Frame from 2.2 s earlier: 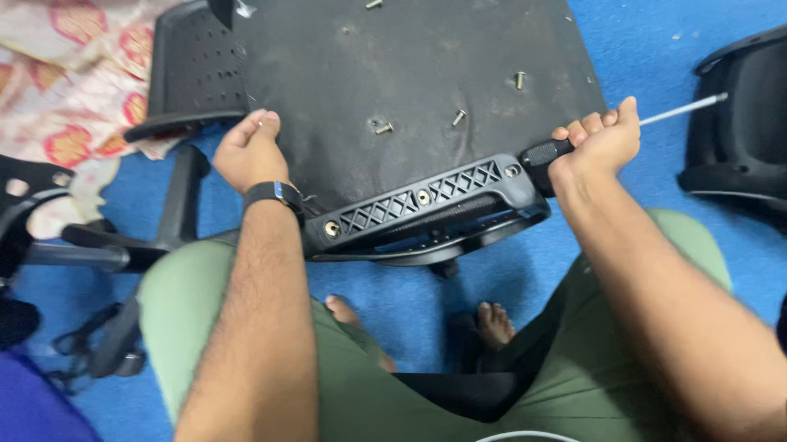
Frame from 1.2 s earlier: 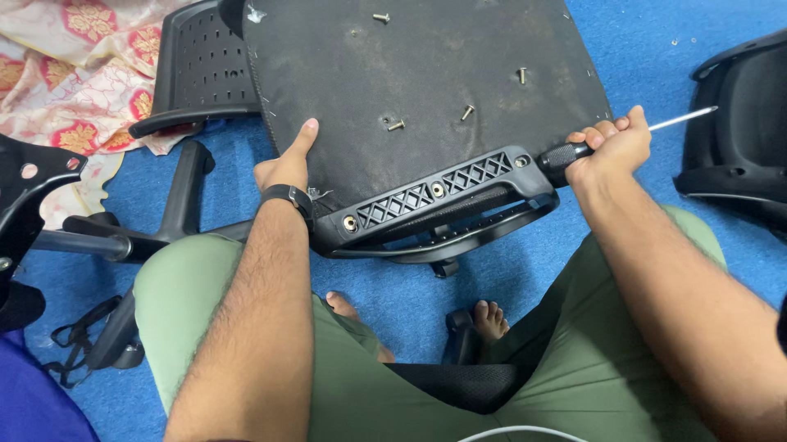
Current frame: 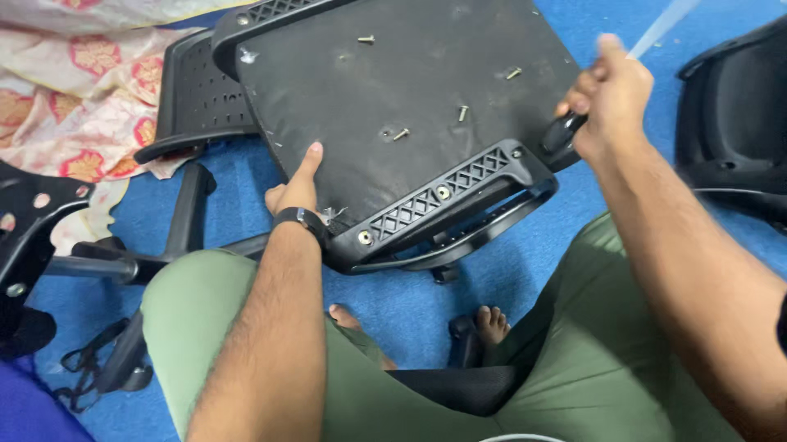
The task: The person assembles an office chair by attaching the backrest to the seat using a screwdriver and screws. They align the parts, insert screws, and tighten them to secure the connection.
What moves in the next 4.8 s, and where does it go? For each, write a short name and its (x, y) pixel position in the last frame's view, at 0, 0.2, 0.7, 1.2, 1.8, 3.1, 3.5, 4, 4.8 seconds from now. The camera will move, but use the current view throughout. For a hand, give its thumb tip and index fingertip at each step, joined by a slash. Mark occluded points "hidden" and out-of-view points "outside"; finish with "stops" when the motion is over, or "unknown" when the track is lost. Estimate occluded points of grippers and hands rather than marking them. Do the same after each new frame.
black-handled screwdriver: (603, 88) (459, 190) (447, 190) (452, 183) (452, 182) (460, 175) (461, 173) (448, 174) (451, 125)
black chair seat with armrests: (403, 104) (413, 105) (410, 108) (409, 108) (407, 115) (424, 110) (424, 108) (412, 112) (374, 125)
metal screw: (365, 237) (365, 237) (365, 237) (365, 237) (365, 237) (379, 237) (381, 232) (374, 222) (374, 222)
left hand: (318, 146)/(288, 182) (324, 143)/(292, 177) (326, 141)/(295, 174) (326, 137)/(299, 167) (307, 134)/(311, 143) (380, 226)/(386, 207) (376, 225)/(381, 213) (408, 187)/(404, 162) (396, 203)/(395, 189)
right hand: (606, 45)/(595, 70) (453, 229)/(440, 188) (425, 230)/(420, 181) (436, 225)/(432, 180) (435, 224)/(432, 175) (441, 221)/(436, 174) (440, 220)/(435, 172) (461, 197)/(426, 167) (454, 118)/(496, 24)

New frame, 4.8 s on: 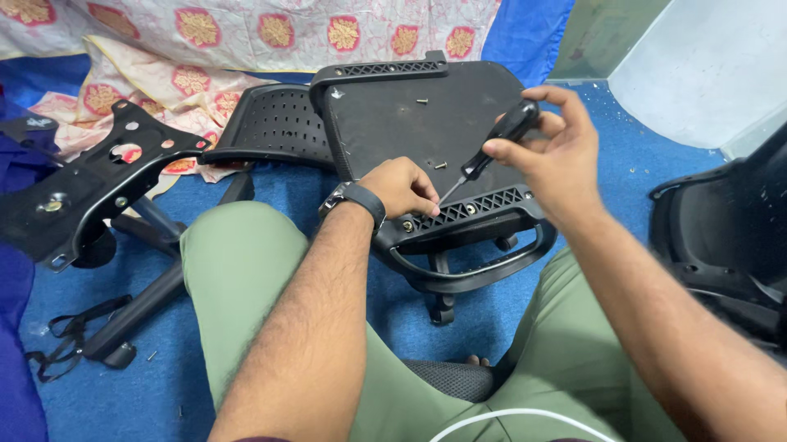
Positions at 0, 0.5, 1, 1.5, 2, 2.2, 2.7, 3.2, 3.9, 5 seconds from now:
black-handled screwdriver: (487, 152) (464, 167) (456, 167) (452, 171) (456, 176) (451, 172) stops
left hand: (431, 214)/(432, 205) (423, 219)/(428, 206) (425, 217)/(429, 206) (400, 208)/(420, 197) (404, 221)/(411, 211) (405, 219)/(412, 211) (403, 221)/(414, 220) stops
right hand: (490, 146)/(525, 93) (461, 169)/(493, 117) (470, 160)/(484, 119) (476, 165)/(485, 131) (464, 155)/(496, 142) (470, 165)/(486, 140) (452, 160)/(483, 142) (452, 159)/(489, 142) (457, 158)/(480, 139) (454, 162)/(470, 140)

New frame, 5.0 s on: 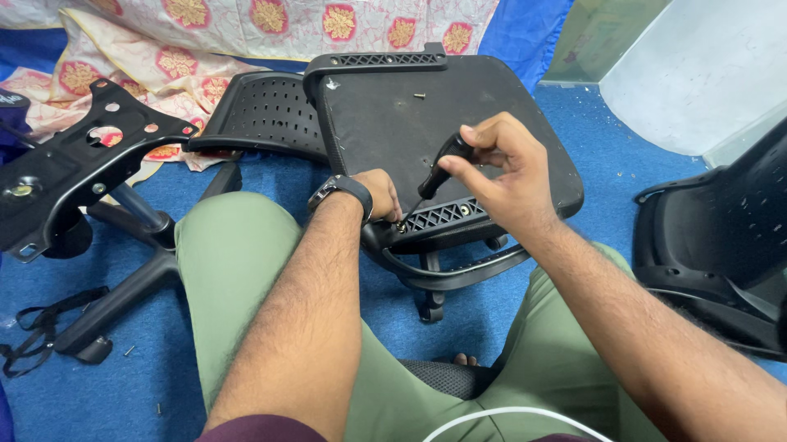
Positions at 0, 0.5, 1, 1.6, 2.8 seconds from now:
right hand: (445, 162)/(461, 140) (438, 162)/(475, 142) (444, 167)/(464, 142) (442, 167)/(463, 148) (424, 168)/(446, 150)

